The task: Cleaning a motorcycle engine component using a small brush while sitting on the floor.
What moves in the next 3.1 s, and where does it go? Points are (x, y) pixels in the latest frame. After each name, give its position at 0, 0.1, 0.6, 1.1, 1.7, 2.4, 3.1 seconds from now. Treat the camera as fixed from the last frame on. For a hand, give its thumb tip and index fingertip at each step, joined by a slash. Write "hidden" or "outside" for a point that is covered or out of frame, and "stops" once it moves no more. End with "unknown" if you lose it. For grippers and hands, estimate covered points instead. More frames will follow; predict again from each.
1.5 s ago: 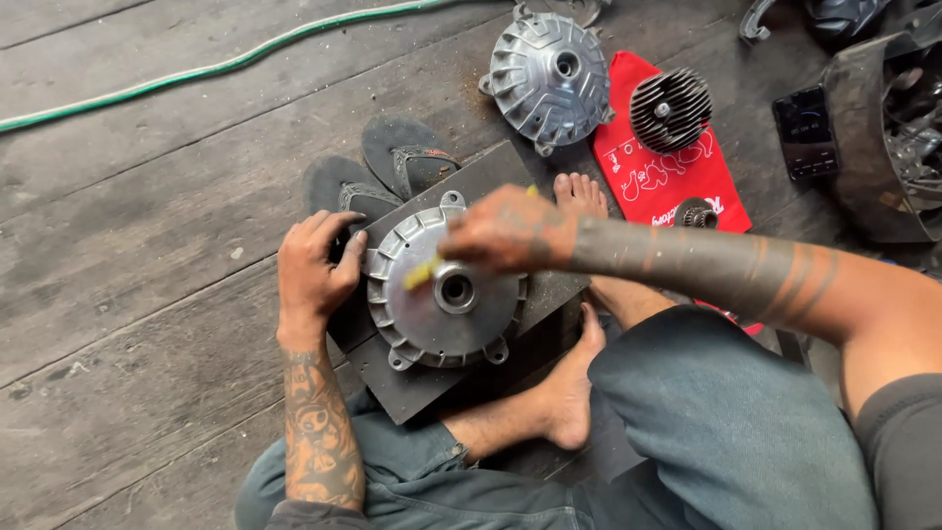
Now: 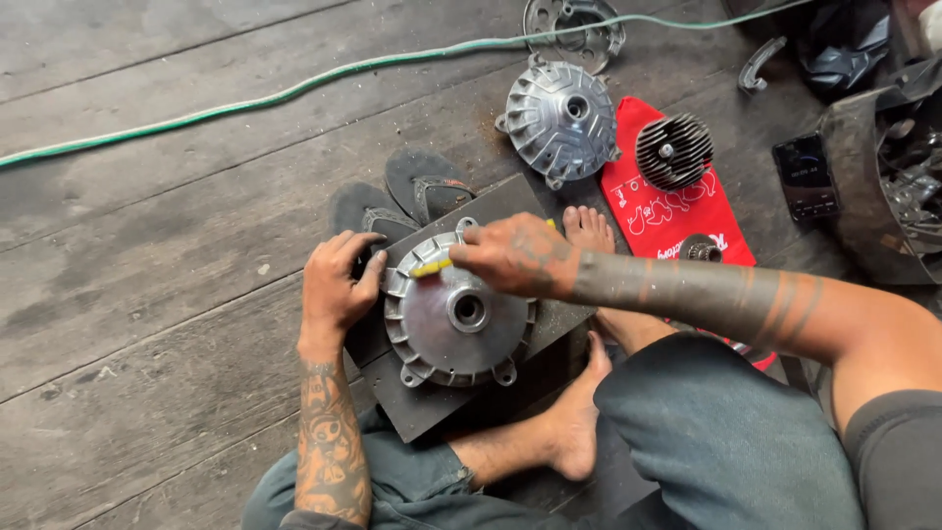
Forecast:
small yellow brush: (436, 266) (433, 319) (433, 284) (432, 310) (446, 283) (440, 258) (421, 274)
right hand: (471, 273)/(460, 274) (470, 306)/(459, 308) (470, 278)/(463, 279) (472, 303)/(462, 304) (474, 279)/(464, 271) (464, 244)/(471, 237) (456, 277)/(451, 278)

